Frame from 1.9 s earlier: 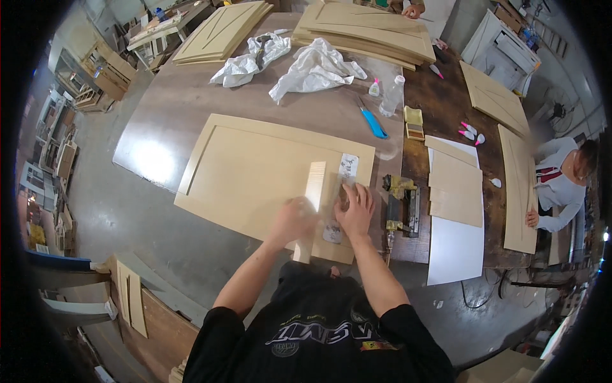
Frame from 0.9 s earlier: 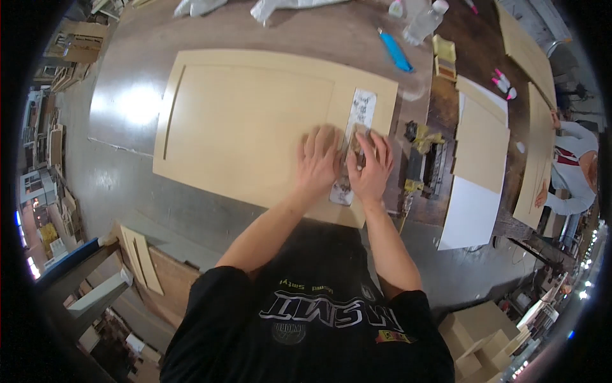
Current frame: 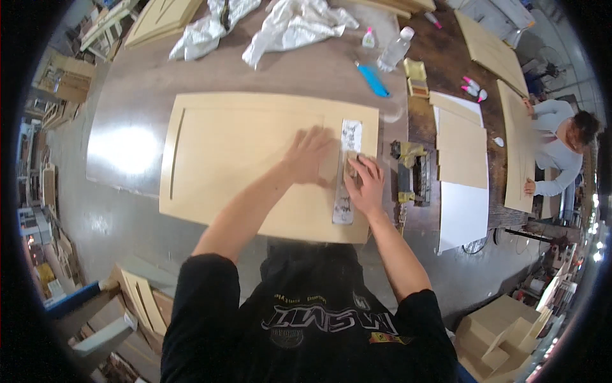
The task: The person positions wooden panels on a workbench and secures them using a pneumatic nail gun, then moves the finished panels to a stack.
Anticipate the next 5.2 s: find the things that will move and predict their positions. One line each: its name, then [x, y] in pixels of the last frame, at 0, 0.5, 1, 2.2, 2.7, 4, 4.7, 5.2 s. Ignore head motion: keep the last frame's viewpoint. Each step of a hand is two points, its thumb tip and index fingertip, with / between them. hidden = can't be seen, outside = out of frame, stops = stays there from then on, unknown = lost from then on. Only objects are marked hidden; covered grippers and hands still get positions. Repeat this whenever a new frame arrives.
wooden door panel: [266, 163] [266, 163] [266, 163] [266, 163] [266, 163] [265, 163] [224, 145] [272, 114]
white spacer template with wooden handle: [348, 170] [348, 171] [348, 171] [348, 171] [348, 171] [390, 142] [383, 137] [383, 137]
pneumatic nail gun: [410, 174] [417, 165] [363, 138] [351, 232] [375, 220] [404, 195] stops
left hand: [324, 183]/[331, 137] [323, 174]/[322, 137] [324, 177]/[323, 135] [317, 222]/[319, 188] [317, 219]/[317, 187] [315, 212]/[314, 187] [251, 218]/[246, 205] [229, 175]/[235, 169]
right hand: [349, 177]/[352, 159] [411, 159]/[431, 134] [349, 129]/[351, 124] [342, 240]/[344, 209] [367, 219]/[376, 193] [384, 142]/[396, 115] [374, 212]/[373, 177] [391, 152]/[400, 130]

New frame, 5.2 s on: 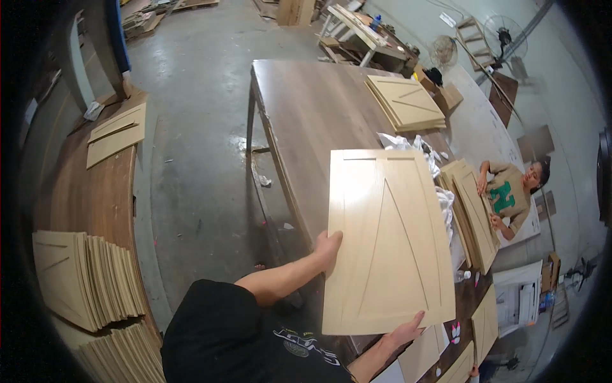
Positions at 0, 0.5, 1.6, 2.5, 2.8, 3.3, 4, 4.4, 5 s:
wooden door panel: [387, 239] [283, 226] [58, 273] hidden hidden hidden hidden hidden hidden
stack of wooden door panels: [405, 101] [405, 101] [405, 101] [405, 101] [405, 101] [405, 101] [405, 101] [400, 97] [388, 100]
left hand: [341, 232]/[341, 233] [247, 291]/[250, 290] [88, 323]/[90, 320] [239, 303]/[241, 288] [304, 313]/[311, 301] [312, 236]/[316, 232] [310, 115]/[312, 112] [370, 82]/[366, 77] [353, 83]/[352, 83]
right hand: [425, 312]/[431, 309] [377, 272]/[380, 266] [74, 247]/[78, 248] [327, 318]/[323, 319] [328, 337]/[323, 336] [341, 240]/[337, 241] [349, 156]/[343, 157] [411, 131]/[412, 144] [386, 143]/[384, 154]

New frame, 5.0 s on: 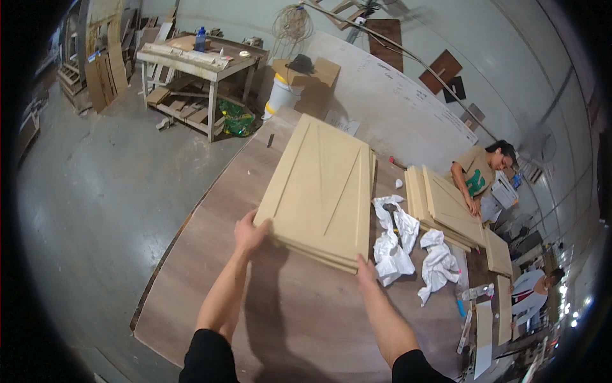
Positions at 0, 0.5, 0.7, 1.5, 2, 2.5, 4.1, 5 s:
stack of wooden door panels: [318, 190] [291, 310] [265, 341] [255, 365] [365, 374] [423, 372] [421, 344] [421, 344]
left hand: [267, 220]/[258, 211] [190, 358]/[169, 344] outside outside outside/[165, 367] outside/[266, 377] [364, 375]/[351, 364] unknown
right hand: [359, 253]/[360, 258] outside outside [309, 316]/[304, 308] [448, 358]/[436, 351] [469, 372]/[466, 360] outside outside

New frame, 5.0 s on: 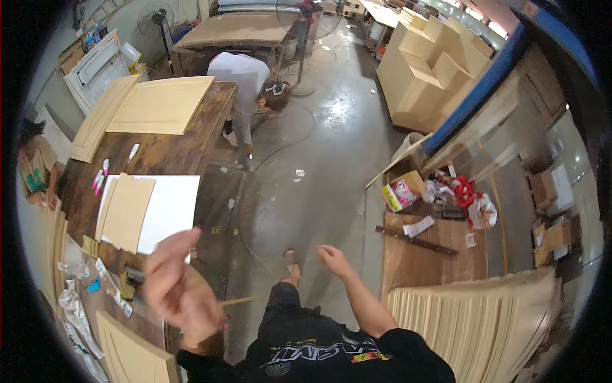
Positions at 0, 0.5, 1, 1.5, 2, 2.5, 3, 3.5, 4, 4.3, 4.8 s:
stack of wooden door panels: [101, 115] [101, 115] [101, 115] [101, 115] [101, 115] [101, 115] [101, 115] [101, 115] [105, 101] [110, 83] [103, 80]
left hand: [178, 288]/[181, 278] outside [285, 65]/[282, 66] [287, 52]/[283, 56] [275, 54]/[272, 59] [242, 52]/[242, 57] [200, 59]/[201, 63] [165, 76]/[167, 80] [136, 69]/[138, 73] [101, 96]/[98, 101] [87, 105]/[91, 114]
right hand: [320, 252]/[319, 249] [368, 256]/[368, 259] [353, 125]/[353, 127] [304, 87]/[303, 90] [313, 83]/[315, 87] [275, 55]/[274, 57] [222, 40]/[224, 42] [125, 81]/[127, 91] [119, 81]/[121, 90] [127, 64]/[128, 73] [126, 55]/[128, 58]

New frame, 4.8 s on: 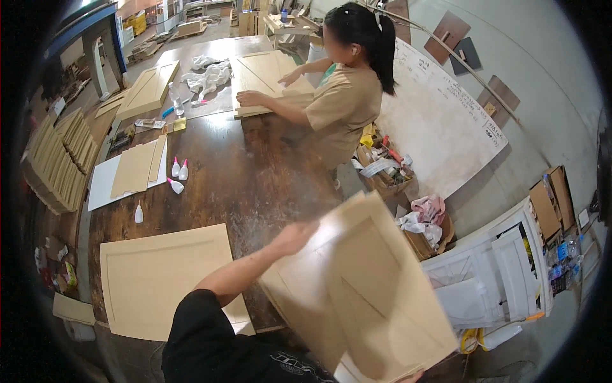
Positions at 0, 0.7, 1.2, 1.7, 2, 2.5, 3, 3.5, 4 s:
stack of wooden door panels: [361, 292] [350, 259] [355, 270] [277, 345] [207, 367] [112, 376] hidden hidden [47, 207]
left hand: [317, 224]/[311, 229] [225, 196]/[244, 191] [238, 215]/[253, 219] [154, 357]/[168, 349] outside/[156, 378] unknown
right hand: [430, 359]/[429, 358] [465, 320]/[467, 321] [458, 310]/[460, 306] [438, 317]/[436, 300] [328, 351]/[329, 324] [84, 324]/[97, 322] unknown

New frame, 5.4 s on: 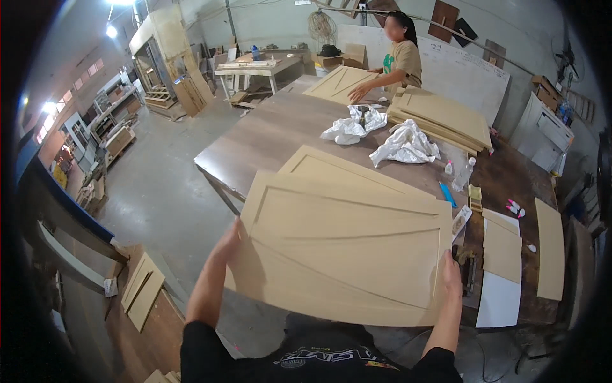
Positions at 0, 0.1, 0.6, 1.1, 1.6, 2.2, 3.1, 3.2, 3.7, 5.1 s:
white spacer template with wooden handle: [460, 222] [460, 222] [460, 222] [460, 222] [460, 222] [460, 222] [411, 242] [406, 242] [424, 233] [424, 233]
stack of wooden door panels: [342, 249] [344, 232] [357, 219] [352, 216] [372, 179] stops
wooden door panel: hidden hidden hidden hidden [339, 212] [361, 202] [352, 224] stops
thin wooden strip: hidden hidden hidden hidden hidden hidden [500, 261] [500, 261] [500, 261] [501, 299]
left hand: [236, 218]/[252, 228] [244, 192]/[255, 203] [267, 191]/[265, 200] [255, 206]/[253, 197] [205, 157]/[215, 152] [270, 147]/[272, 156] [374, 256]/[384, 241] [375, 255]/[385, 240] [388, 243]/[393, 233] [484, 298]/[478, 292]
right hand: [450, 249]/[442, 256] [447, 234]/[441, 241] [426, 257]/[427, 261] [423, 271]/[429, 273] [487, 274]/[488, 263] [453, 215]/[451, 219] [418, 242]/[426, 232] [404, 250]/[413, 239] [442, 247]/[448, 240] [515, 314]/[509, 308]

